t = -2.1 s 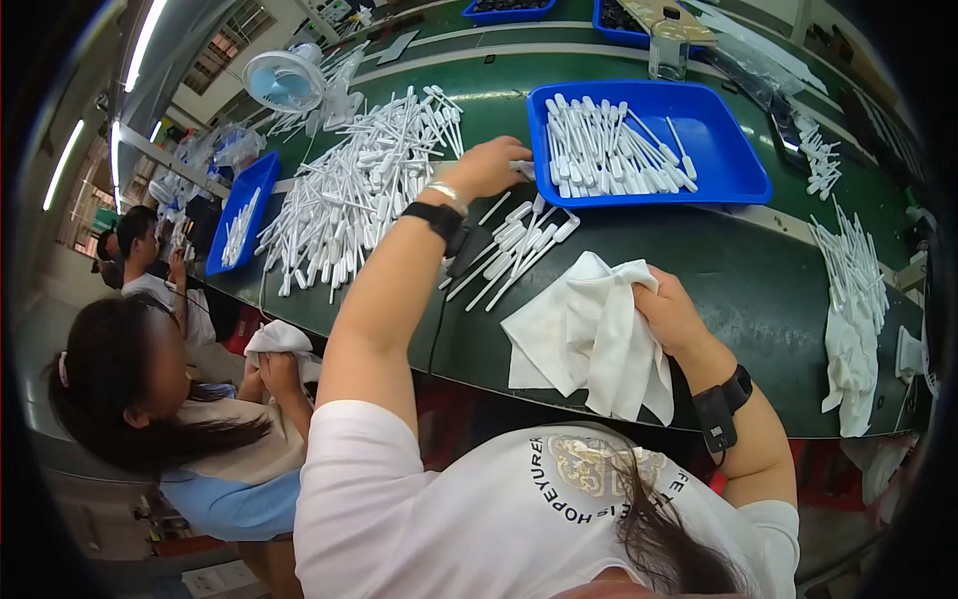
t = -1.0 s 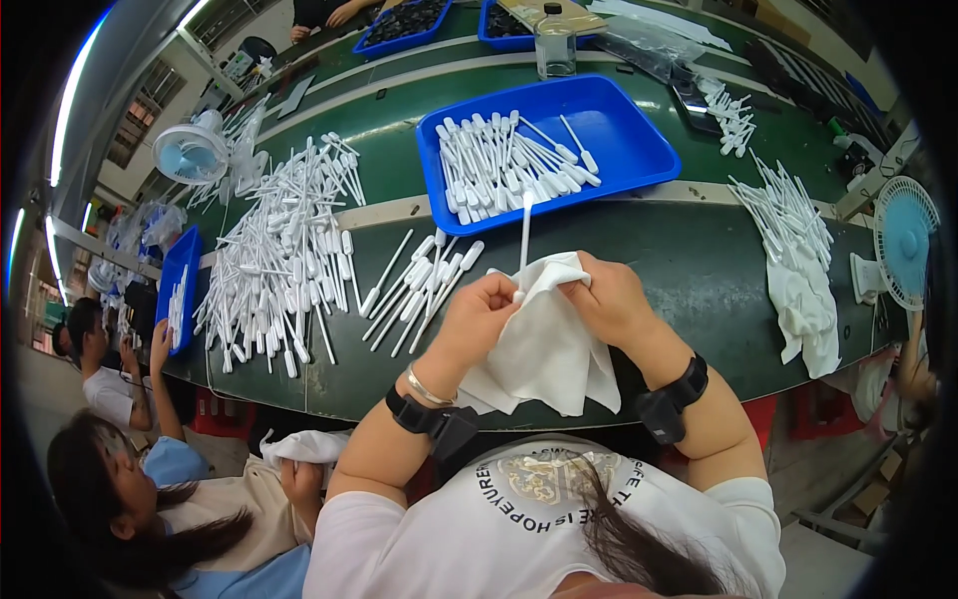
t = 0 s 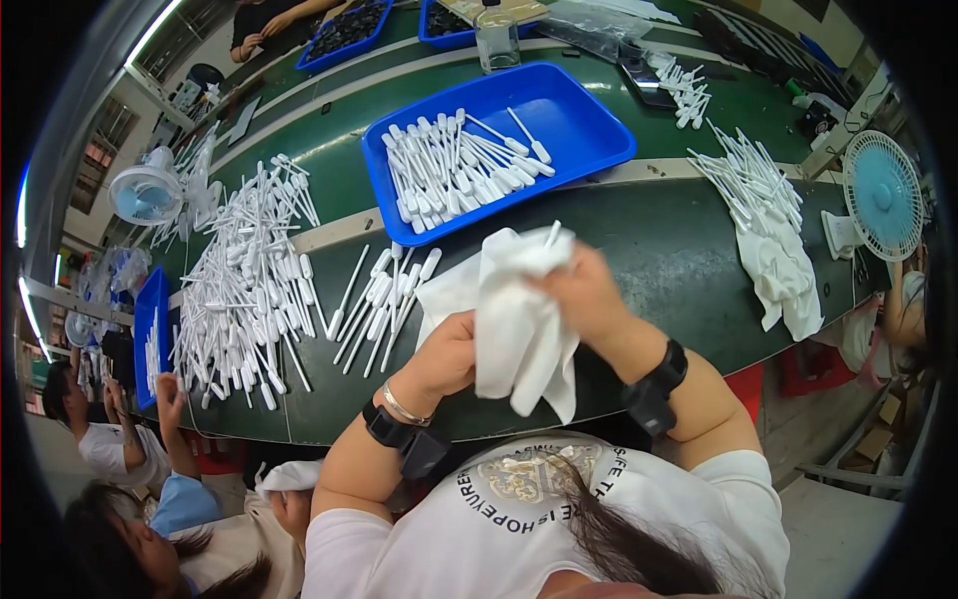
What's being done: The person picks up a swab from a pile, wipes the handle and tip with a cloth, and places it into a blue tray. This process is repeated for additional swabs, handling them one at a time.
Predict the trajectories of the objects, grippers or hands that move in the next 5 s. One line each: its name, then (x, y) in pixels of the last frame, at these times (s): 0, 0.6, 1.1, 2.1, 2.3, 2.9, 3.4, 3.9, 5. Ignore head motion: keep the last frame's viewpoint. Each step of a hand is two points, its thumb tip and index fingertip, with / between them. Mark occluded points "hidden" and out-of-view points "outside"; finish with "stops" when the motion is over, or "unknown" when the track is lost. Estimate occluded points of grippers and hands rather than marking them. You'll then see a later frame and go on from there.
white wiping cloth: (516, 317) (491, 335) (514, 334) (524, 318) (525, 302) (501, 325) (494, 336) stops
white plastic swab: (542, 252) (486, 257) (456, 291) (473, 315) (515, 340) (462, 132) hidden hidden hidden
white plastic swab: (347, 294) (347, 294) (347, 294) (347, 294) (347, 294) (347, 294) (347, 294) (327, 273) (535, 256)
left hand: (506, 340)/(524, 321) (482, 311)/(469, 287) (396, 277)/(406, 274) (447, 330)/(447, 322) (501, 342)/(513, 337) (455, 143)/(453, 126) (325, 292)/(324, 287) (335, 315)/(332, 322) (511, 334)/(510, 317)
right hand: (532, 270)/(516, 253) (496, 318)/(489, 297) (523, 312)/(509, 291) (538, 258)/(519, 259) (554, 235)/(538, 231) (525, 266)/(522, 256) (524, 280)/(519, 269) (527, 280)/(517, 270) (518, 303)/(510, 295)

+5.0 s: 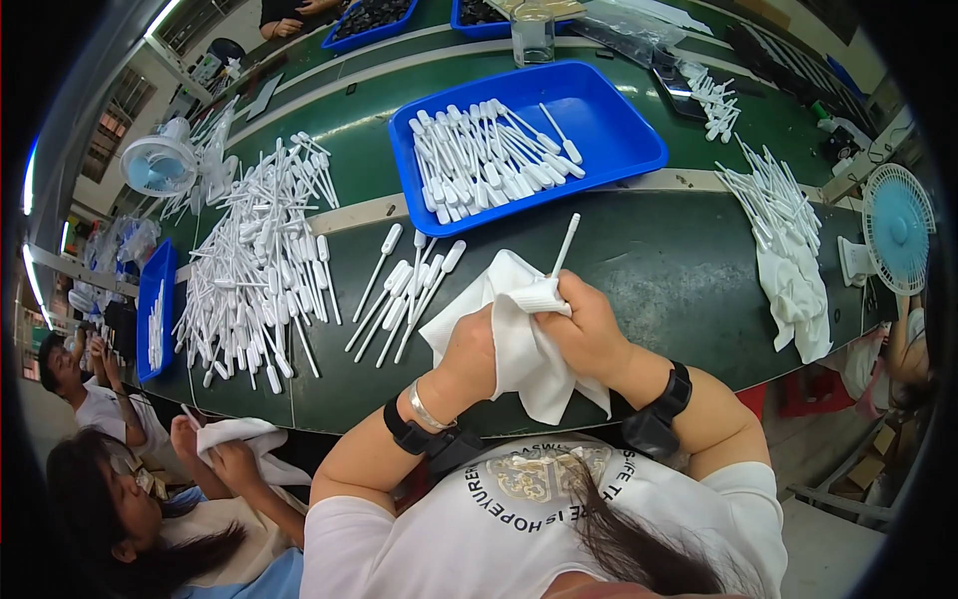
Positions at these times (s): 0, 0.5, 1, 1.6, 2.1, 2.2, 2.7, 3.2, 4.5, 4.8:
white wiping cloth: (516, 337) (523, 338) (503, 335) (506, 329) (511, 344) (510, 347) (512, 359) (523, 337) (510, 342) (509, 344)
white plastic swab: (561, 258) (563, 253) (549, 248) (482, 240) (446, 318) (435, 326) (473, 345) (468, 344) (431, 161) hidden
left hand: (531, 335)/(531, 317) (515, 309)/(538, 297) (528, 314)/(538, 288) (506, 312)/(490, 260) (389, 310)/(387, 300) (395, 328)/(395, 320) (445, 343)/(450, 322) (445, 351)/(453, 341) (445, 149)/(441, 142) (370, 248)/(366, 237)
right hand: (542, 304)/(533, 295) (537, 292)/(525, 286) (546, 278)/(533, 264) (523, 311)/(527, 294) (531, 336)/(535, 320) (536, 332)/(531, 317) (525, 352)/(515, 336) (555, 294)/(540, 277) (533, 294)/(534, 288) (536, 301)/(534, 292)

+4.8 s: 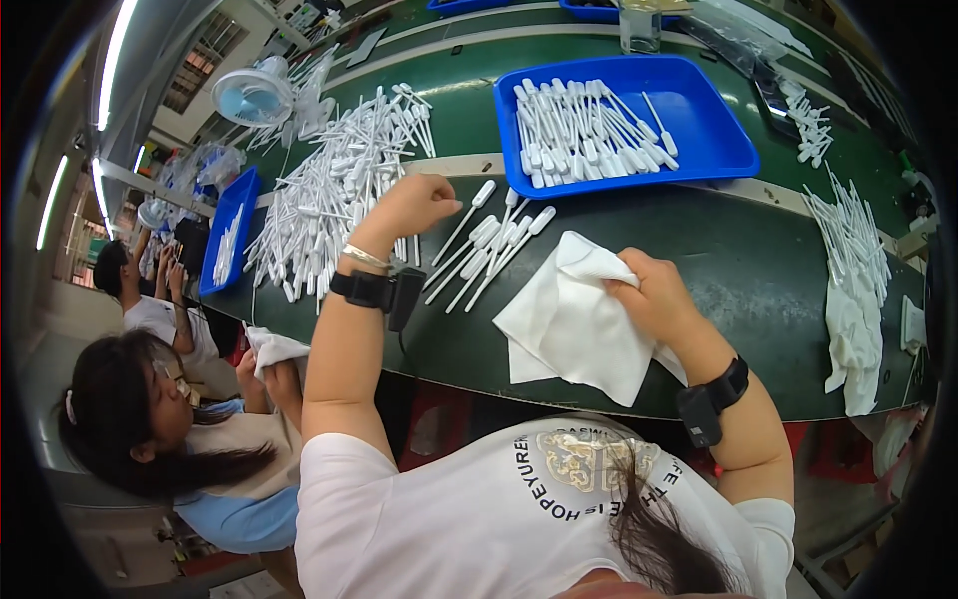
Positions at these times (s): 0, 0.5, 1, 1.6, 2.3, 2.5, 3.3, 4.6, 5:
white wiping cloth: (578, 317) (578, 319) (597, 329) (602, 320) (621, 315) (599, 317) (583, 305) (572, 307) (576, 318)
white plastic swab: (465, 219) (424, 207) (651, 229) (593, 221) (627, 249) (618, 231) (656, 240) (560, 279) (545, 291)
left hand: (461, 199)/(458, 190) (433, 186)/(443, 163) (591, 274)/(591, 263) (587, 289)/(593, 283) (601, 301)/(607, 299) (596, 292)/(604, 289) (597, 312)/(598, 296) (538, 253)/(538, 229) (492, 296)/(485, 296)
right hand: (613, 281)/(612, 273) (610, 280)/(612, 272) (627, 263)/(619, 250) (638, 273)/(630, 261) (650, 265)/(638, 244) (626, 277)/(616, 256) (607, 271)/(606, 261) (596, 306)/(589, 288) (618, 301)/(601, 286)

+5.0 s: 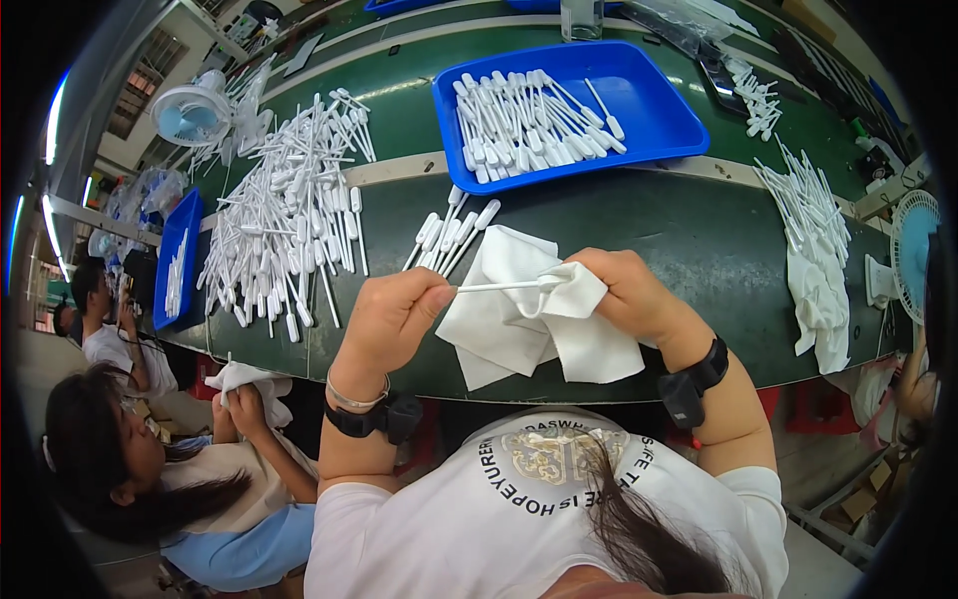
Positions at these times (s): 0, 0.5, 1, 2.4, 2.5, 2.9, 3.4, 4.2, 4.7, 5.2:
white wiping cloth: (536, 310) (529, 318) (558, 291) (529, 302) (528, 301) (536, 307) (547, 315) (555, 305) (547, 308) (573, 341)
white plastic swab: (501, 286) (505, 299) (528, 291) hidden hidden hidden hidden hidden hidden hidden
white plastic swab: (419, 243) (419, 243) (419, 243) (419, 243) (412, 255) (439, 255) (557, 264) (487, 248) (532, 222) (810, 184)
left hand: (447, 297)/(440, 298) (467, 302)/(461, 298) (509, 314)/(499, 312) (414, 229)/(409, 221) (422, 228)/(416, 220) (424, 233)/(431, 227) (535, 276)/(540, 264) (514, 219)/(528, 232) (516, 197)/(531, 211) (807, 229)/(803, 229)
right hand: (577, 288)/(558, 275) (561, 314)/(541, 304) (599, 241)/(583, 226) (573, 267)/(565, 253) (574, 265)/(566, 253) unknown

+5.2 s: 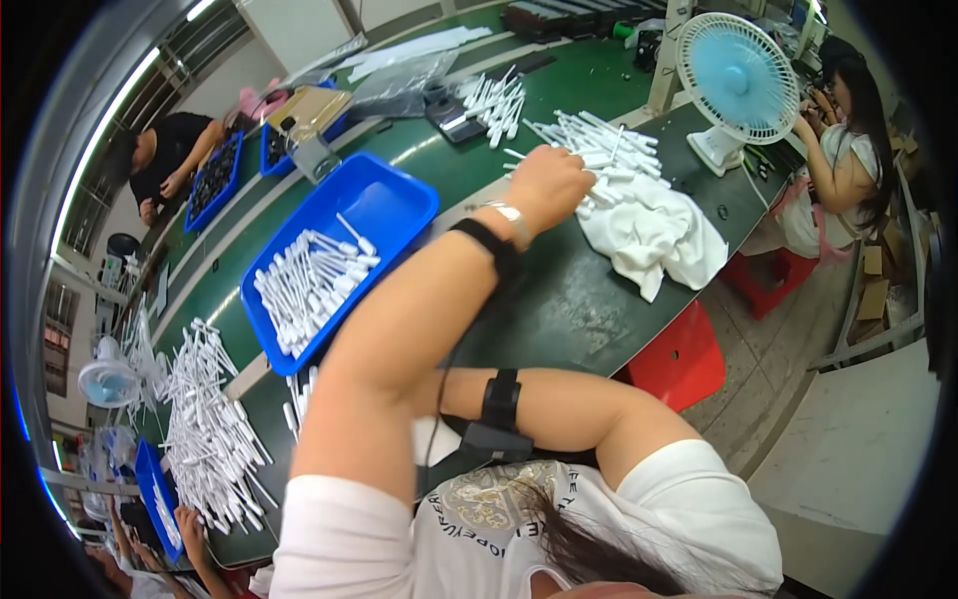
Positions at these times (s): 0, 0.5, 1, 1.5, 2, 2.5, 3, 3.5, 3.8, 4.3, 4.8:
white wiping cloth: (434, 434) (382, 447) (376, 432) (373, 431) (376, 429) (375, 430) (376, 430) (386, 434) (371, 448) (361, 452) (379, 419)
white plastic swab: (298, 432) (298, 432) (298, 432) (291, 453) (301, 410) (309, 412) (313, 409) (350, 382) (305, 399) (299, 404) (362, 377)
left hand: (576, 189)/(572, 192) (499, 221)/(505, 203) (287, 425)/(282, 423) (288, 434)/(287, 431) (298, 396)/(294, 384) (287, 385)/(291, 375) (284, 386)/(287, 376) (330, 388)/(328, 376) (279, 393)/(273, 379) (280, 402)/(273, 387) (347, 415)/(341, 400)
right hand: (355, 412)/(331, 397) (360, 404)/(345, 393) (381, 401)/(376, 395) (384, 401)/(377, 394) (384, 394)/(375, 389) (381, 392)/(373, 390) (380, 393)/(371, 392) (365, 396)/(356, 395) (372, 434)/(360, 435) (370, 422)/(357, 427) (373, 328)/(371, 336)

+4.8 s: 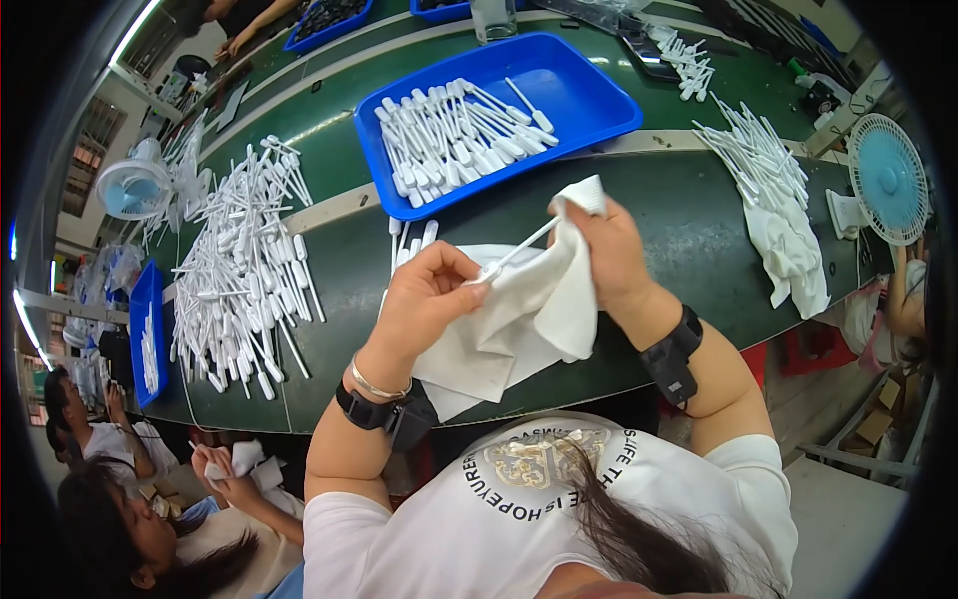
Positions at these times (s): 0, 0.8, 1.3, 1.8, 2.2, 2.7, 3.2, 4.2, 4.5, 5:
white wiping cloth: (521, 307) (528, 322) (491, 325) (494, 315) (501, 306) (477, 337) (484, 334) (512, 342) (518, 333) (508, 338)
white plastic swab: (516, 252) (547, 208) (464, 267) (417, 257) (423, 255) (454, 263) (450, 258) (476, 269) (506, 240) (534, 113)
left hand: (481, 289)/(476, 269) (510, 298)/(507, 263) (454, 259)/(466, 264) (383, 226)/(404, 244) (388, 224)/(412, 241) (426, 245)/(447, 255) (418, 240)/(439, 247) (417, 270)/(420, 263) (430, 221)/(433, 221) (506, 82)/(506, 85)
right hand: (565, 203)/(554, 211) (515, 264)/(502, 261) (502, 320)/(493, 308) (581, 245)/(562, 229) (601, 271)/(588, 244) (497, 315)/(491, 293) (529, 251)/(513, 251) (529, 243)/(523, 251) (563, 203)/(545, 228) (521, 233)/(511, 253)

